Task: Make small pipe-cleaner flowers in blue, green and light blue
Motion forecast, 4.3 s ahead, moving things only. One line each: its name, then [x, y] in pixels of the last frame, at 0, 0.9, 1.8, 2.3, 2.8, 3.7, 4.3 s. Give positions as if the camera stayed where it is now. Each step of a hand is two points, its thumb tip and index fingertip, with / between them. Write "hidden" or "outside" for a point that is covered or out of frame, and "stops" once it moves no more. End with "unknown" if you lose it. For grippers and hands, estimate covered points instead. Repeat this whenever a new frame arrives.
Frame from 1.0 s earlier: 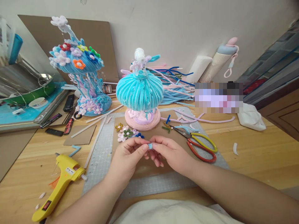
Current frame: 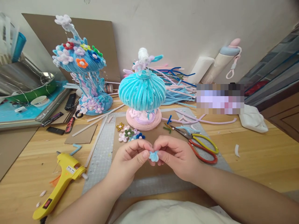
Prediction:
light blue pipe-cleaner flower: [154, 156] [156, 164] [154, 157] [152, 153] [154, 150] [153, 150] [151, 151]
left hand: [151, 152]/[153, 153] [154, 159]/[153, 160] [153, 153]/[152, 154] [150, 149]/[151, 149] [152, 152]/[152, 147] [152, 149]/[151, 146] [158, 152]/[153, 151]
right hand: [155, 153]/[155, 156] [156, 158]/[156, 163] [156, 153]/[158, 153] [154, 157]/[155, 150] [159, 151]/[158, 153] [158, 150]/[156, 151] [159, 154]/[155, 155]

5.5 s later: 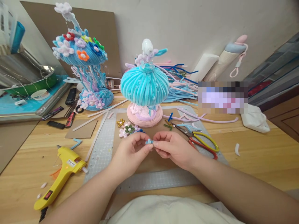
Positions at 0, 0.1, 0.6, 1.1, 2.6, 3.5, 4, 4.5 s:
left hand: [154, 145]/[152, 142] [153, 142]/[151, 139] [153, 145]/[152, 145] [154, 144]/[150, 143] [153, 145]/[149, 147] [155, 140]/[151, 140] [152, 142]/[151, 143] [153, 143]/[149, 145]

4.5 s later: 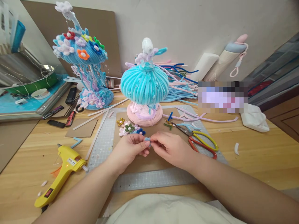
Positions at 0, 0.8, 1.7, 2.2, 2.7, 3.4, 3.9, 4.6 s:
light blue pipe-cleaner flower: [148, 141] [149, 142] [148, 141] [150, 140] [150, 140] [151, 143] [151, 151] [151, 148]
left hand: [153, 142]/[149, 144] [153, 143]/[150, 143] [151, 140]/[150, 143] [153, 141]/[149, 142] [154, 141]/[149, 143] [153, 141]/[150, 142] [154, 148]/[150, 149] [153, 143]/[151, 144]
right hand: [154, 144]/[151, 145] [151, 142]/[151, 142] [153, 144]/[152, 145] [154, 143]/[155, 147] [152, 138]/[154, 141] [150, 146]/[152, 145] [153, 151]/[152, 148] [151, 145]/[154, 145]

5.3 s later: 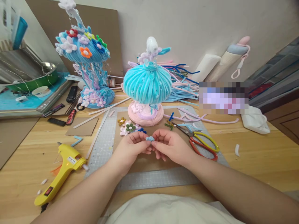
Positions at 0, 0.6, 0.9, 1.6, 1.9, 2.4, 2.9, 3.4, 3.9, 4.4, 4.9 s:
left hand: [154, 141]/[150, 141] [154, 141]/[150, 143] [152, 138]/[150, 143] [155, 140]/[150, 139] [155, 144]/[152, 145] [149, 145]/[156, 147] [156, 142]/[152, 143] [152, 139]/[150, 140] [154, 142]/[150, 143] [153, 147]/[149, 147] [152, 138]/[148, 140]
right hand: [150, 143]/[152, 143] [152, 140]/[153, 142] [152, 142]/[153, 146] [151, 142]/[154, 145] [152, 145]/[154, 147] [154, 140]/[156, 143] [154, 143]/[155, 147] [153, 140]/[153, 143] [153, 143]/[154, 146] [154, 147]/[158, 150] [151, 140]/[153, 141]

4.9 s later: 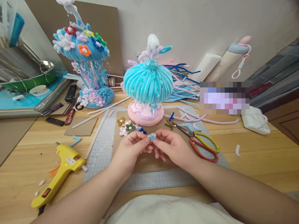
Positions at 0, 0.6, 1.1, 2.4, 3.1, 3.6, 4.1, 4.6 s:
light blue pipe-cleaner flower: [152, 137] [153, 143] [151, 139] [154, 148] [154, 145] [154, 146] [154, 146] [152, 142]
left hand: [152, 139]/[148, 140] [153, 146]/[150, 148] [153, 140]/[149, 143] [156, 148]/[152, 148] [156, 145]/[151, 145] [156, 147]/[152, 147] [159, 150]/[153, 148] [154, 144]/[150, 143]
right hand: [152, 140]/[154, 142] [154, 146]/[158, 152] [153, 141]/[154, 143] [159, 150]/[155, 148] [160, 147]/[156, 147] [160, 145]/[157, 147] [159, 147]/[157, 148] [159, 148]/[154, 143]

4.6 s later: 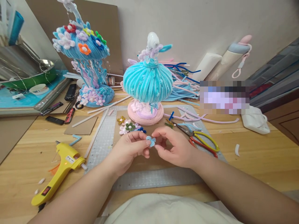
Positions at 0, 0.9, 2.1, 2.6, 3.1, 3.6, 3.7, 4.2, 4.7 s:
right hand: [158, 147]/[153, 142] [154, 145]/[157, 147] [157, 148]/[159, 150] [155, 144]/[155, 143] [157, 147]/[155, 146] [159, 147]/[157, 149] [158, 147]/[157, 147] [155, 141]/[152, 140] [156, 145]/[154, 148]

